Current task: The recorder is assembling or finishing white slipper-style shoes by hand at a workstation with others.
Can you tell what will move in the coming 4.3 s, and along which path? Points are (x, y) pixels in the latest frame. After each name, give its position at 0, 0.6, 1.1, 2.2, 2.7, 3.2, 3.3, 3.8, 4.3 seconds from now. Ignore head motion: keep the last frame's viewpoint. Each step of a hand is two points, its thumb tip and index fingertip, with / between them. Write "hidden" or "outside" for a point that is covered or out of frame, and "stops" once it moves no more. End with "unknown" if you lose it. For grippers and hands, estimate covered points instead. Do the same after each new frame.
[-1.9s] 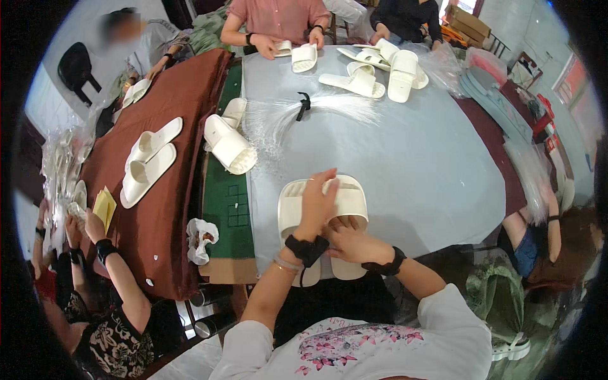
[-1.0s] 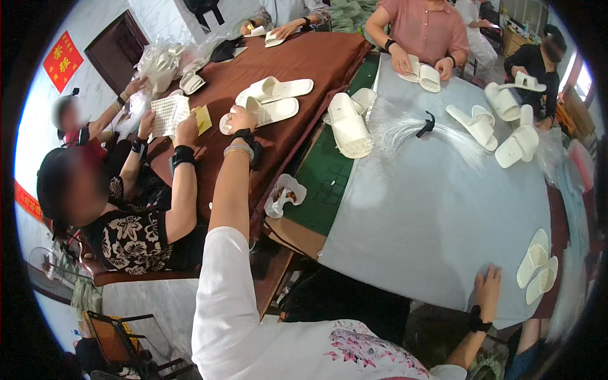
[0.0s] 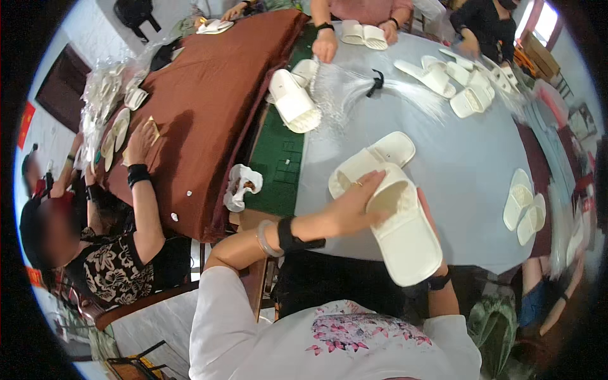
white slipper: (401, 223) (408, 231) (385, 223) (511, 190) (510, 182) stops
white slipper: (371, 161) (379, 173) (375, 176) (492, 205) (496, 203) stops
white slipper: (294, 101) (294, 101) (297, 107) (389, 156) (406, 210) (438, 232) (447, 233) (386, 203) (375, 199)
white slipper: (303, 73) (303, 73) (303, 73) hidden (393, 191) (395, 213) (393, 213) (344, 191) (341, 193)
left hand: (382, 210)/(381, 175) (363, 147)/(362, 125) (308, 109)/(286, 99) (365, 162)/(349, 131) (415, 251)/(424, 239) (383, 242)/(384, 214) (381, 249)/(380, 218) (353, 228)/(339, 198) (357, 364)/(395, 350)
right hand: (411, 222)/(420, 187) (432, 230)/(425, 216) (390, 204)/(388, 181) (484, 192)/(500, 180) (438, 219)/(447, 207) (445, 230)/(460, 205) (458, 231)/(475, 211) (390, 208)/(407, 179) (422, 198)/(417, 185)

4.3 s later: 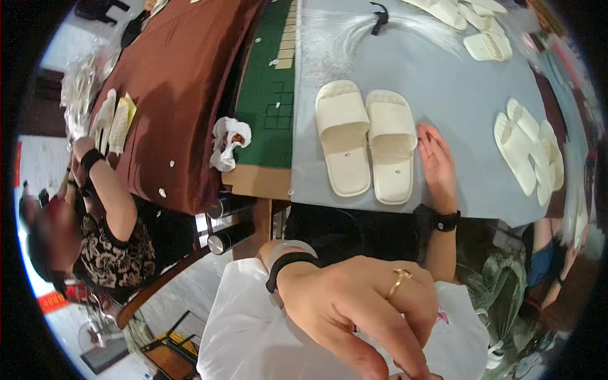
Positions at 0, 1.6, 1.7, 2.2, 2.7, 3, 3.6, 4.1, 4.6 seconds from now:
thin clear plastic tie: hidden (380, 50) (380, 50) (396, 61) (425, 49) (370, 168) hidden hidden hidden
left hand: outside/(408, 376) (286, 191)/(285, 187) (302, 230)/(302, 223) outside outside (339, 309)/(346, 303) (259, 148)/(257, 148) (334, 170)/(351, 167) (319, 175)/(331, 171)
right hand: (435, 141)/(428, 126) (384, 42)/(381, 47) (387, 45)/(383, 49) (403, 60)/(399, 61) (433, 53)/(421, 55) (382, 161)/(379, 160) (433, 196)/(427, 198) (367, 235)/(363, 234) (440, 214)/(437, 216)

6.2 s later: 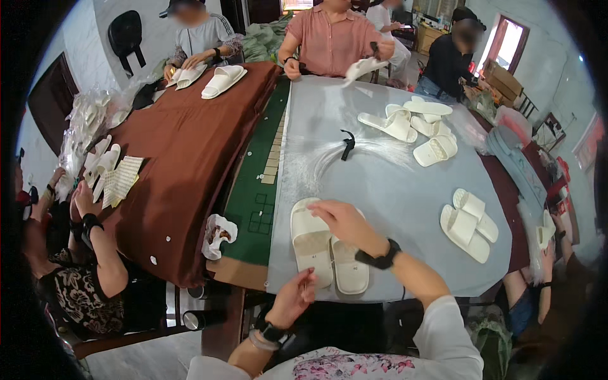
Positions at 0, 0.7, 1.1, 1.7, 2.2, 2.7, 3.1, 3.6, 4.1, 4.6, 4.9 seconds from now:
white slipper: (311, 242) (306, 244) (308, 246) (304, 254) stops
thin clear plastic tie: (312, 237) (315, 230) (324, 221) (349, 224) (354, 243) (350, 239) (348, 234) (337, 202) (347, 202) (341, 201) (340, 201)
left hand: (304, 270)/(312, 269) (318, 239)/(320, 240) (319, 243)/(324, 240) (335, 210)/(338, 208) (358, 231)/(354, 229) (353, 224)/(347, 222) (356, 222)/(352, 222) (332, 194)/(337, 198) (313, 195)/(320, 192) (332, 202)/(336, 194) (332, 201)/(335, 195)
right hand: (319, 210)/(311, 206) (311, 220)/(310, 218) (317, 202)/(315, 201) (374, 233)/(361, 228) (357, 252)/(350, 251) (355, 246)/(348, 243) (356, 249)/(349, 248) (346, 208)/(342, 206) (377, 204)/(374, 202) (351, 210)/(346, 208) (347, 208)/(344, 208)

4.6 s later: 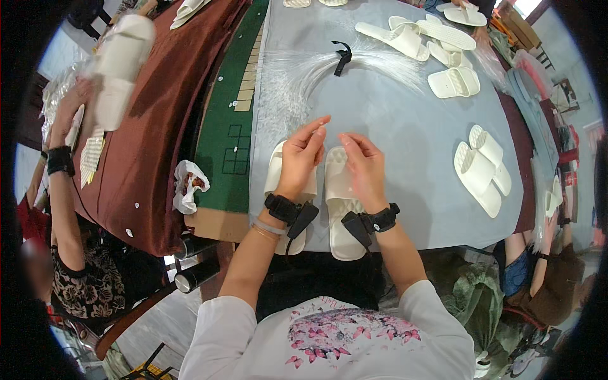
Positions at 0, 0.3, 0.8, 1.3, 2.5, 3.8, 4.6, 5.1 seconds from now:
left hand: (322, 130)/(327, 120) (322, 129)/(326, 120) (328, 138)/(333, 132) (327, 132)/(326, 128) (323, 129)/(329, 129) (325, 137)/(329, 135) (319, 135)/(324, 133) (332, 135)/(336, 134)
right hand: (347, 141)/(341, 137) (342, 138)/(338, 137) (347, 140)/(343, 139) (344, 135)/(340, 135) (344, 140)/(341, 142) (334, 143)/(332, 144) (339, 144)/(336, 146) (343, 140)/(341, 141)

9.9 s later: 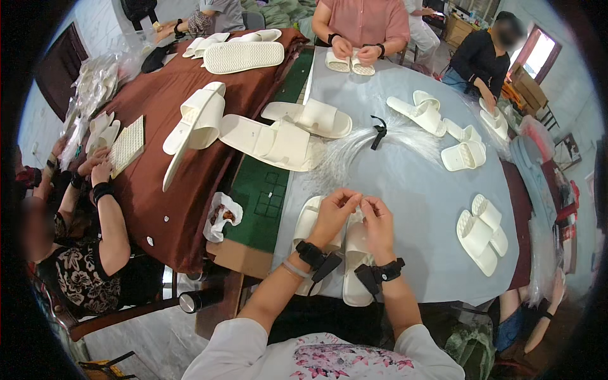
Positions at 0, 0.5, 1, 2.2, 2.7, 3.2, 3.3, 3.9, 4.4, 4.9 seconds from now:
white slipper: (358, 256) (358, 256) (366, 253) (490, 246) stops
white slipper: (313, 244) (313, 244) (306, 240) (473, 231) stops
white slipper: (198, 129) (198, 129) (198, 129) (192, 127) (426, 199) (448, 239) (441, 243) (394, 234) (380, 232) (380, 239)
white slipper: (182, 123) (182, 123) (182, 123) (169, 136) (377, 189) (342, 245) (345, 254) (349, 234) (335, 232) (334, 240)
left hand: (359, 198)/(360, 198) (360, 198)/(360, 196) (309, 240)/(306, 226) (171, 165)/(164, 160) (363, 270)/(362, 254) (353, 275)/(317, 232) (341, 269)/(314, 232) (349, 288)/(343, 255) (337, 286)/(339, 258) (303, 205)/(298, 196)
right hand: (365, 201)/(362, 202) (376, 201)/(373, 200) (349, 284)/(346, 262) (461, 242)/(469, 232) (414, 267)/(421, 240) (416, 297)/(428, 280) (430, 281)/(432, 263) (375, 282)/(392, 256) (363, 288)/(372, 261) (358, 294)/(370, 268)

